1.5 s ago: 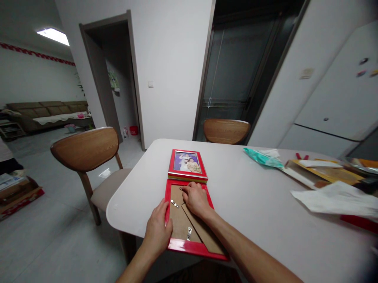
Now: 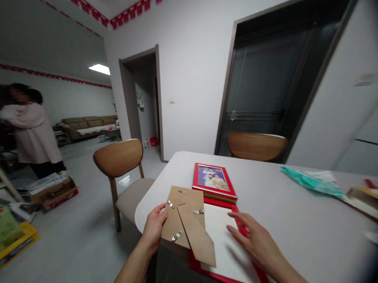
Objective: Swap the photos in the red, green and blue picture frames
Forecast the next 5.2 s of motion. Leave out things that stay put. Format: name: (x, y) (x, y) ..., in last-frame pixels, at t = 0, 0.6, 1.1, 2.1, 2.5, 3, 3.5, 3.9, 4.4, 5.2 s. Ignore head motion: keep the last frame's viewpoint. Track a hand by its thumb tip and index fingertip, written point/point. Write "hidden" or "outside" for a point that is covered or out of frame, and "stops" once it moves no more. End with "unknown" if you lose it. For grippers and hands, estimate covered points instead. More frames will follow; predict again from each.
red picture frame: (223, 240) (219, 240) (216, 243) (242, 249) (241, 247) (239, 244) (228, 235) stops
brown backing board with stand: (185, 219) (167, 218) (168, 213) stops
photo of couple in red dress and dark suit: (224, 240) (219, 238) (215, 239) (203, 233) (204, 233) (202, 206) (237, 228) (243, 240) (238, 239) (228, 236)
left hand: (170, 212)/(171, 205) (172, 219)/(170, 204) (242, 269)/(227, 228) (186, 245)/(185, 227) (203, 272)/(211, 241) (192, 228)/(198, 214) (213, 239)/(203, 219) outside/(232, 261) outside/(232, 265) (182, 262)/(188, 227)
right hand: (230, 227)/(227, 216) (247, 232)/(244, 218) (239, 229)/(234, 226) (264, 234)/(261, 226) (263, 234)/(263, 226) (251, 228)/(246, 219) (254, 223)/(244, 214) (255, 228)/(244, 218) (250, 231)/(252, 227) (227, 231)/(224, 222)

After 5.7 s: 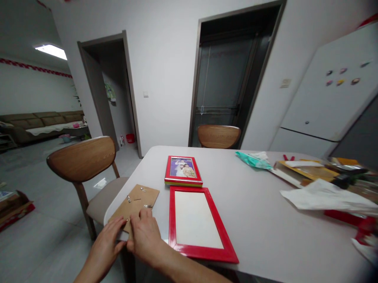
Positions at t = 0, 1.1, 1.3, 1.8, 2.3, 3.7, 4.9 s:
red picture frame: (196, 219) (196, 219) (196, 219) (196, 219) (196, 219) (196, 219) (231, 213)
brown backing board with stand: (135, 209) (194, 217) (194, 217) (194, 218) (194, 218) (194, 218) (230, 210)
left hand: (121, 239)/(126, 222) (191, 257)/(188, 232) (192, 260)/(190, 242) (191, 258)/(189, 244) (190, 260)/(188, 241) (190, 266)/(187, 236) (224, 251)/(205, 221)
right hand: (129, 243)/(133, 221) (215, 246)/(207, 233) (214, 250)/(204, 236) (200, 252)/(193, 248) (208, 217)/(204, 213) (184, 199)/(184, 202) (221, 217)/(215, 217)

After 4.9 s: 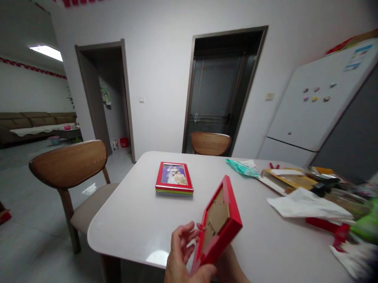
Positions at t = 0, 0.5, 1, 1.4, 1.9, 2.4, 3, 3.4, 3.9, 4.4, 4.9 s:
red picture frame: (217, 222) (241, 225) (234, 218) stops
photo of couple in red dress and dark suit: hidden (241, 223) (233, 216) stops
red picture frame: (174, 176) (174, 176) (174, 176) (174, 175) (192, 187) (179, 229) (174, 227) (180, 235) (176, 228) stops
purple wedding photo with cream paper back: (174, 175) (174, 175) (174, 175) (174, 174) (191, 186) hidden hidden hidden hidden hidden hidden
left hand: (209, 263)/(191, 231) (225, 243)/(219, 215) (207, 238)/(207, 216) (174, 217)/(173, 202) (185, 209)/(181, 195) (161, 233)/(162, 212) (149, 239)/(149, 218) (165, 253)/(160, 224) (158, 245)/(156, 221) (152, 238)/(156, 217) (153, 245)/(155, 224)
right hand: (209, 226)/(203, 226) (249, 210)/(249, 204) (237, 202)/(236, 196) (185, 180)/(190, 181) (204, 193)/(212, 180) (175, 274)/(158, 244) (162, 260)/(154, 245) (195, 238)/(193, 231) (192, 226)/(188, 223) (186, 217)/(183, 217) (158, 214)/(159, 219)

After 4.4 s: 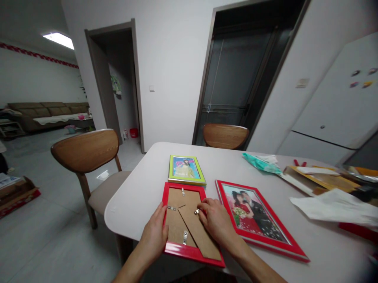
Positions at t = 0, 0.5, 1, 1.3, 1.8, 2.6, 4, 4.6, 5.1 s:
brown backing board with stand: (188, 219) (188, 219) (188, 219) (188, 219) (188, 219) (170, 209) (140, 211) stops
purple wedding photo with cream paper back: hidden hidden hidden hidden hidden hidden (171, 205) (161, 214) (164, 212)
left hand: (165, 226)/(168, 206) (165, 233)/(167, 213) (177, 252)/(173, 222) (179, 254)/(174, 234) (175, 253)/(173, 241) (156, 210)/(151, 197) (165, 218)/(161, 198) (144, 227)/(143, 211) (153, 241)/(161, 215)
right hand: (199, 209)/(196, 208) (170, 204)/(171, 208) (186, 195)/(184, 195) (187, 203)/(182, 197) (188, 233)/(184, 229) (188, 216)/(184, 202) (212, 212)/(211, 196) (205, 215)/(203, 205) (174, 213)/(168, 203)

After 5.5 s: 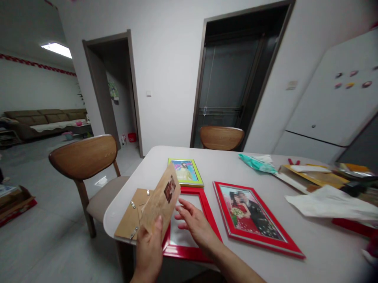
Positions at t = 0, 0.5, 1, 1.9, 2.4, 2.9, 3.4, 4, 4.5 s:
brown backing board with stand: (139, 215) (139, 215) (139, 215) (139, 215) (140, 216) (174, 220) (190, 219) (186, 218) (186, 218)
purple wedding photo with cream paper back: (162, 203) (190, 220) (189, 215) (185, 219) (189, 214) (189, 214) hidden hidden hidden
left hand: (163, 219)/(161, 207) (175, 237)/(171, 214) (182, 251)/(185, 232) (183, 268)/(183, 229) (126, 242)/(130, 222) (169, 249)/(167, 226) (189, 255)/(187, 234) (180, 259)/(180, 248) (181, 264)/(179, 246)

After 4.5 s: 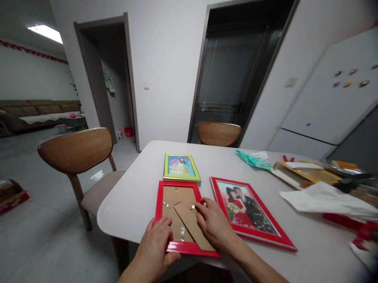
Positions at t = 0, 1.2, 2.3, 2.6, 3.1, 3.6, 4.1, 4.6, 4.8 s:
red picture frame: (182, 215) (182, 215) (183, 208) (208, 194) (256, 202) (248, 202) (245, 200) stops
brown backing board with stand: (182, 213) (182, 213) (184, 205) (188, 193) hidden hidden hidden hidden hidden
purple wedding photo with cream paper back: hidden hidden hidden (212, 196) (254, 199) (247, 201) stops
green picture frame: (181, 167) (181, 167) (181, 167) (181, 167) (181, 167) (181, 167) (181, 167) (178, 189) (190, 196)
left hand: (176, 259)/(174, 241) (176, 259)/(175, 240) (180, 249)/(176, 237) (208, 235)/(190, 210) (237, 225)/(233, 210) (226, 229)/(228, 203) (180, 207)/(175, 195) (168, 199)/(167, 192) (181, 227)/(181, 205)
right hand: (200, 212)/(194, 207) (168, 205)/(166, 209) (207, 196)/(201, 192) (208, 207)/(201, 200) (264, 196)/(260, 187) (260, 198)/(256, 192) (182, 183)/(178, 175) (178, 211)/(175, 196) (207, 188)/(204, 177)

